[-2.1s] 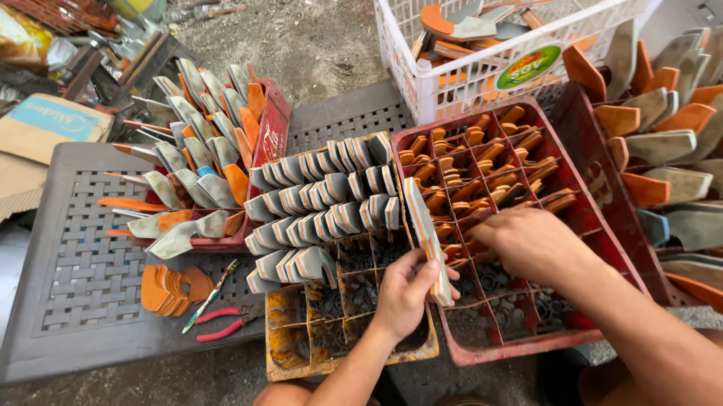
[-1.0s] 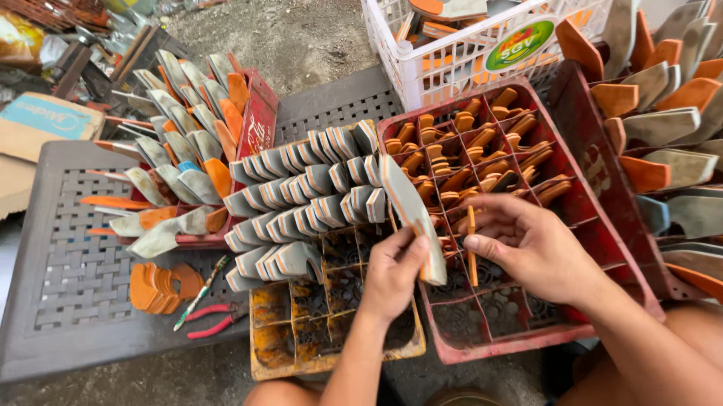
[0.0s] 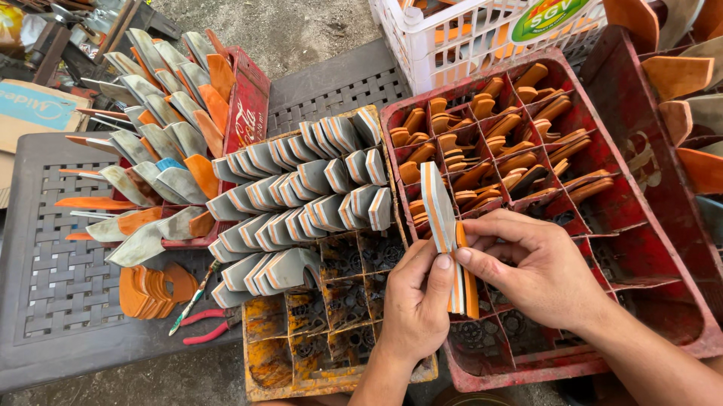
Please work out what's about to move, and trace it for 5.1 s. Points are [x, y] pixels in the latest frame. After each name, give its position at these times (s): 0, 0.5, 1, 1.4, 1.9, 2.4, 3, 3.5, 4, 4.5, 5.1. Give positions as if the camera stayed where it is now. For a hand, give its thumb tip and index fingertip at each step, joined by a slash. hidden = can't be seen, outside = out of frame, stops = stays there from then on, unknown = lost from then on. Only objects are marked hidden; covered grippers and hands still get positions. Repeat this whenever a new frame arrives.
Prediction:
grey layered knife-shaped blank: [443, 231] [444, 232] [440, 231] [429, 234] [429, 231] [435, 254] [477, 217] [492, 218] [489, 225] [496, 223] [487, 228]
orange curved handle piece: [468, 274] [467, 277] [465, 277] [454, 268] [453, 266] [463, 293] [485, 270] [477, 276] [483, 280] [496, 284] [492, 281]
left hand: [447, 256]/[460, 239] [450, 257]/[461, 238] [450, 259]/[463, 245] [452, 275]/[460, 240] [450, 272]/[460, 246] [456, 296]/[466, 238] [468, 286]/[469, 265] [508, 341]/[474, 249] [507, 326]/[474, 246] [490, 316]/[481, 279] [504, 305]/[494, 304]
right hand: [467, 256]/[457, 230] [465, 255]/[456, 229] [464, 257]/[454, 231] [469, 329]/[455, 214] [464, 323]/[454, 217] [479, 298]/[454, 235] [501, 252]/[500, 233] [508, 268]/[518, 236] [508, 258]/[521, 239] [539, 268]/[505, 227] [497, 245]/[480, 220]

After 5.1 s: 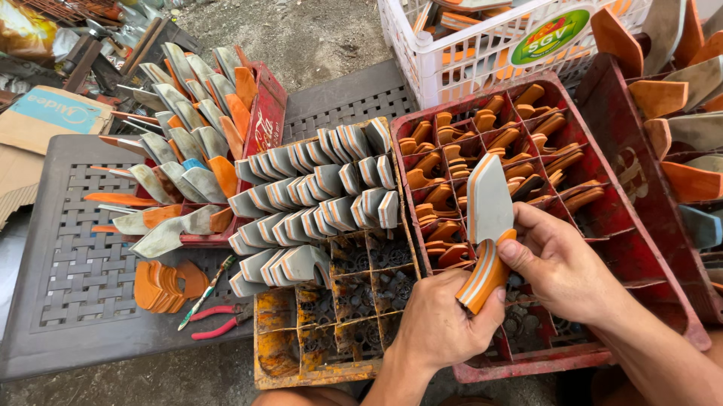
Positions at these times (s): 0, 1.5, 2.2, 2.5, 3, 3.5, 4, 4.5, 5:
grey layered knife-shaped blank: [489, 228] [471, 276] [506, 321] [518, 329] [432, 235] [518, 274] [513, 313] [528, 227] outside
orange curved handle piece: [493, 276] [503, 279] [535, 281] [531, 288] [480, 276] [513, 321] [524, 357] [514, 282] outside
left hand: [503, 295]/[494, 296] [511, 274]/[496, 253] [536, 312]/[505, 319] [542, 318]/[515, 329] [444, 256]/[448, 244] [490, 273]/[507, 272] [500, 279]/[522, 279] [434, 266]/[449, 272] [465, 278]/[459, 290]
right hand: [497, 244]/[482, 223] [540, 225]/[514, 246] [586, 189]/[522, 246] [559, 190]/[514, 254] [502, 281]/[514, 263] [572, 219]/[511, 260] [556, 279]/[515, 300] [523, 254]/[519, 236] [580, 15]/[561, 38]

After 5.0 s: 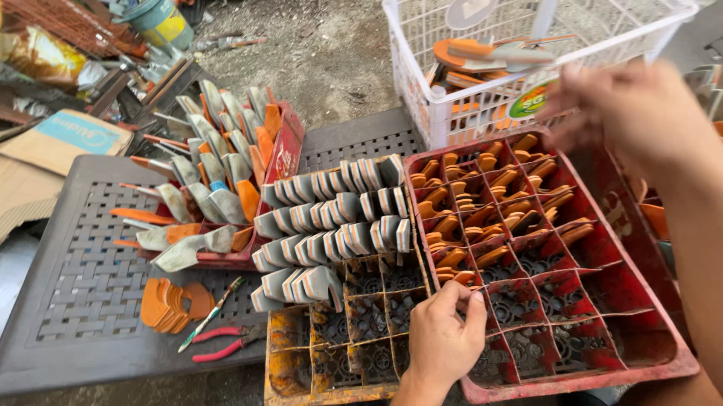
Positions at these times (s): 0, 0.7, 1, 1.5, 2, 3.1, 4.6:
grey layered knife-shaped blank: hidden hidden hidden hidden [290, 263] [476, 273] [453, 272]
left hand: [479, 294]/[472, 306] [370, 269]/[361, 268] [302, 291]/[290, 261] [316, 311]/[310, 260] [307, 274]/[272, 249] [476, 312]/[458, 257] [457, 287]/[475, 285]
right hand: [577, 76]/[561, 92] [513, 268]/[521, 255] [517, 283]/[523, 265] [520, 287]/[523, 265] [525, 277]/[530, 262] [474, 294]/[469, 259] [504, 267]/[493, 235]

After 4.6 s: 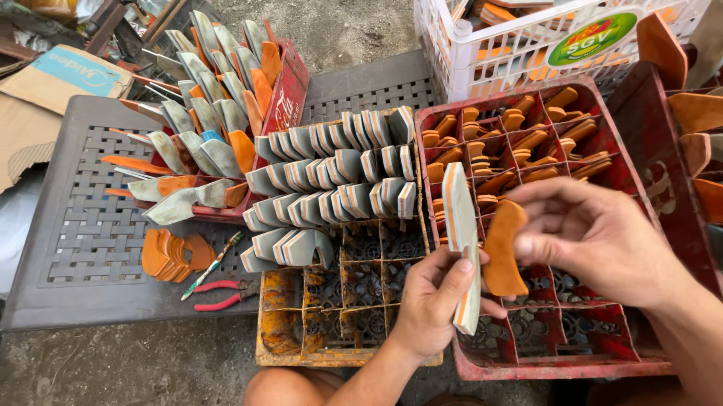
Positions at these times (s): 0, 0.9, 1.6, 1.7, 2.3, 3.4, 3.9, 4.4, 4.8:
grey layered knife-shaped blank: [462, 242] [460, 239] [468, 235] [468, 234] [459, 239] [505, 218] [500, 220] [496, 222] [492, 218]
orange-brown curved handle piece: [504, 248] [482, 278] [485, 277] [484, 276] [484, 285] [489, 273] [483, 275] [483, 275] [480, 269]
left hand: [465, 260]/[487, 258] [469, 269]/[481, 255] [480, 278]/[493, 254] [485, 281]/[496, 257] [480, 289]/[496, 261] [475, 287]/[482, 262] [506, 319]/[486, 261] [505, 313]/[481, 247] [502, 307]/[446, 272]
right hand: [522, 241]/[513, 204] [486, 265]/[476, 238] [489, 262]/[479, 234] [488, 261]/[478, 234] [487, 286]/[470, 237] [521, 257]/[527, 234] [508, 259]/[528, 247] [503, 255]/[523, 249] [506, 249]/[501, 216]

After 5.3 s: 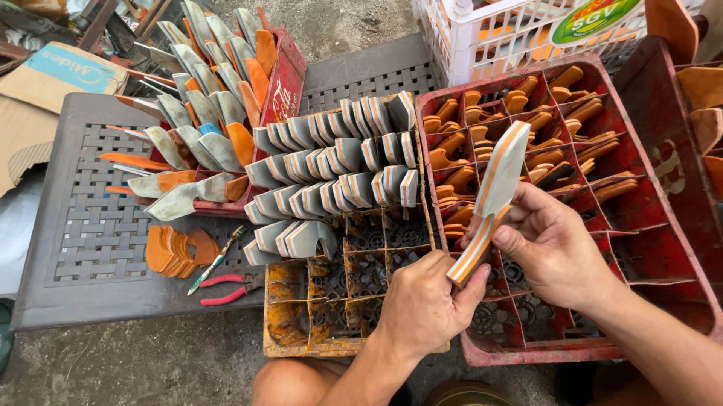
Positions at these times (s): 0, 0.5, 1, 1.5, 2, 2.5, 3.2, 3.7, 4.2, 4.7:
grey layered knife-shaped blank: [494, 201] [606, 146] outside [566, 219] [518, 216] [513, 216] [504, 216] stops
orange-brown curved handle piece: [482, 250] [571, 220] hidden hidden hidden [501, 276] [498, 277] hidden hidden hidden
orange-brown curved handle piece: hidden hidden hidden [538, 264] [470, 239] [466, 255] [471, 248] stops
left hand: [486, 272]/[468, 274] [526, 287]/[485, 259] [506, 210]/[518, 201] [504, 243]/[513, 233] [488, 266]/[463, 232] [483, 283]/[460, 247] [486, 274]/[468, 239] stops
right hand: [494, 230]/[484, 198] [571, 173]/[554, 134] [691, 108]/[668, 77] [538, 256]/[521, 227] [491, 244]/[489, 220] [486, 244]/[473, 219] [479, 245]/[471, 230] stops

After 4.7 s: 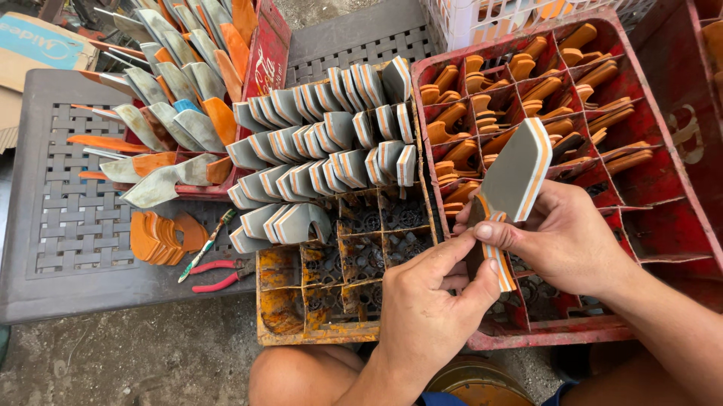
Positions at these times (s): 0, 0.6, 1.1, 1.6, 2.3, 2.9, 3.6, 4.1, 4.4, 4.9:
grey layered knife-shaped blank: [512, 197] [540, 196] [525, 191] [561, 214] [528, 205] [534, 222] [581, 266] [525, 267] [510, 200] [541, 278]
orange-brown curved handle piece: hidden hidden [513, 262] [556, 285] [497, 264] [518, 287] hidden hidden hidden [539, 334]
orange-brown curved handle piece: [479, 235] [492, 226] [502, 227] [542, 266] [518, 272] [496, 278] [553, 327] [516, 301] [509, 250] [520, 324]
left hand: [496, 261]/[481, 228] [502, 260]/[488, 216] [502, 257]/[500, 222] [545, 281]/[550, 246] [517, 299]/[524, 259] [522, 292]/[497, 298] [480, 253]/[542, 246] [468, 238]/[508, 227] [439, 229]/[474, 240] [503, 248]/[540, 287]
right hand: [483, 228]/[475, 213] [494, 219]/[493, 201] [505, 223]/[498, 189] [633, 150]/[560, 217] [512, 197]/[481, 196] [530, 273]/[485, 254] [699, 199]/[556, 259] [636, 229]/[503, 251] [491, 249]/[509, 201] [603, 218]/[518, 269]

